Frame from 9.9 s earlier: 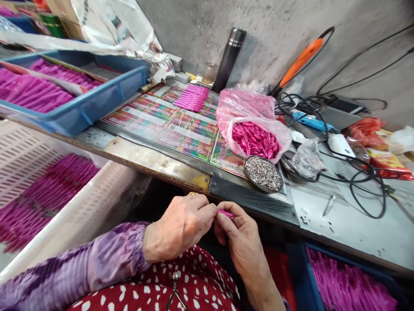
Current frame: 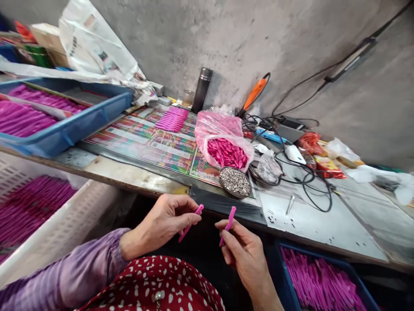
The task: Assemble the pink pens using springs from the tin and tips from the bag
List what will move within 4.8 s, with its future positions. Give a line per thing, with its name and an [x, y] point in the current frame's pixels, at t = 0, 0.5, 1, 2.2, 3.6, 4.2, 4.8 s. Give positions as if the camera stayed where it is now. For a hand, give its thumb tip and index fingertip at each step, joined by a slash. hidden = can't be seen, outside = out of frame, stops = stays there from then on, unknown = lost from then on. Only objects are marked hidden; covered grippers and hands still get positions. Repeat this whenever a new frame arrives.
pink plastic pen barrel: [191, 222] [188, 227] [189, 229] [193, 215] [205, 184] [204, 187] [203, 190]
pink plastic pen barrel: [228, 225] [197, 228] [193, 230] [196, 216] [208, 185] [207, 188] [206, 192]
left hand: [205, 218]/[200, 220] [201, 219]/[198, 222] [200, 219]/[196, 223] [206, 204]/[200, 209] [218, 181]/[212, 184] [215, 183]/[211, 185] [214, 187]/[210, 189]
right hand: [221, 228]/[216, 228] [190, 230]/[192, 210] [186, 229]/[189, 208] [192, 215]/[193, 193] [202, 186]/[205, 170] [202, 189]/[205, 172] [204, 192]/[204, 174]

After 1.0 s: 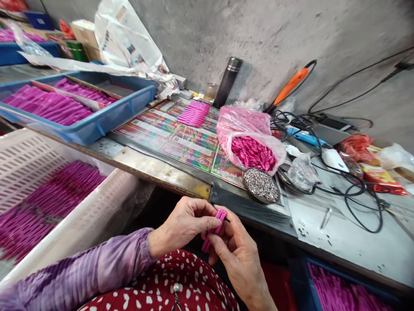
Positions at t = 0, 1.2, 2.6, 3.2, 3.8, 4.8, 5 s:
pink plastic pen barrel: [212, 230] [217, 216] [231, 185] [229, 188] [229, 192] [220, 200] [216, 196]
pink plastic pen barrel: [216, 232] [221, 218] [235, 187] [232, 189] [233, 194] [221, 202] [216, 198]
left hand: [227, 222]/[219, 225] [235, 208]/[225, 212] [251, 185]/[239, 185] [246, 186]/[237, 187] [245, 191]/[237, 191] [218, 203]/[221, 204] [214, 198]/[218, 199]
right hand: [209, 230]/[210, 208] [215, 216]/[215, 193] [227, 187]/[230, 170] [225, 190]/[229, 171] [229, 194]/[229, 174] [233, 195]/[229, 194] [255, 169]/[249, 170]

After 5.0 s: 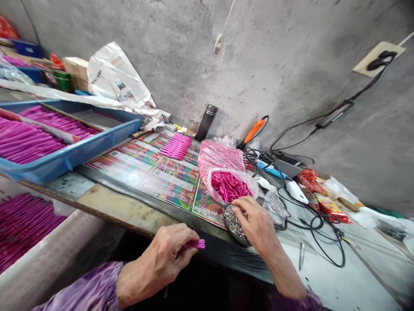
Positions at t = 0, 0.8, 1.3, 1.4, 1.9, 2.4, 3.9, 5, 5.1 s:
pink plastic pen barrel: [195, 243] [184, 233] [192, 263] [191, 269] [190, 279] [184, 288] [177, 301] [178, 260] [178, 259]
pink plastic pen barrel: [196, 246] [185, 236] [192, 268] [192, 273] [191, 284] [185, 291] [178, 306] [178, 263] [178, 263]
glossy pink pen tip: hidden hidden [229, 254] [224, 264] [217, 278] [203, 287] [195, 303] [193, 260] [194, 259]
left hand: [194, 246]/[197, 248] [185, 236]/[190, 239] [193, 266]/[198, 268] [193, 274]/[198, 276] [191, 283]/[197, 285] [189, 288]/[193, 291] [185, 300]/[187, 300] [183, 256]/[187, 258] [183, 256]/[187, 259]
right hand: [233, 206]/[228, 207] [242, 197]/[235, 200] [224, 253]/[223, 248] [220, 265]/[219, 259] [213, 280]/[211, 267] [199, 289]/[195, 283] [189, 309]/[188, 299] [237, 238]/[238, 236] [238, 236]/[238, 239]

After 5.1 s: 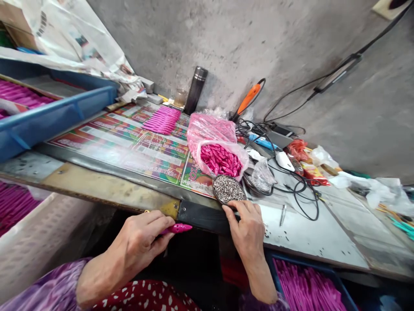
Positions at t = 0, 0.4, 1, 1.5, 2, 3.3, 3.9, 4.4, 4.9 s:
pink plastic pen barrel: [166, 230] [170, 232] [175, 245] hidden hidden [171, 232] [171, 235] [171, 240] hidden
pink plastic pen barrel: [166, 232] [170, 235] [176, 247] hidden hidden [172, 234] [172, 237] [172, 242] hidden
glossy pink pen tip: [182, 228] [184, 230] [186, 243] [181, 246] hidden [183, 231] [184, 234] [180, 238] [178, 236]
left hand: [171, 227]/[175, 228] [168, 231]/[173, 232] [174, 241]/[175, 248] [175, 245]/[172, 256] [169, 247]/[174, 254] [171, 230]/[175, 232] [171, 236]/[174, 238] [174, 240]/[176, 242] [172, 240]/[170, 250]
right hand: [227, 204]/[227, 206] [230, 205]/[229, 208] [197, 238]/[194, 245] [188, 241]/[183, 250] [183, 254]/[174, 248] [228, 205]/[224, 202] [228, 210]/[227, 214] [188, 237]/[185, 245] [183, 243]/[176, 244]

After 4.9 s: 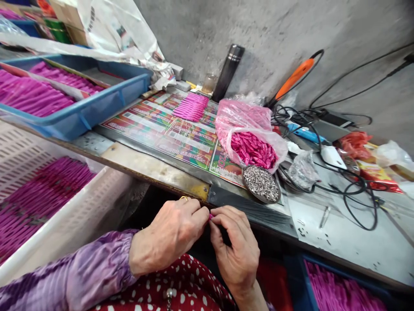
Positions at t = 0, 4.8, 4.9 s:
right hand: [215, 223]/[210, 221] [326, 294]/[332, 301] [325, 294]/[331, 301]

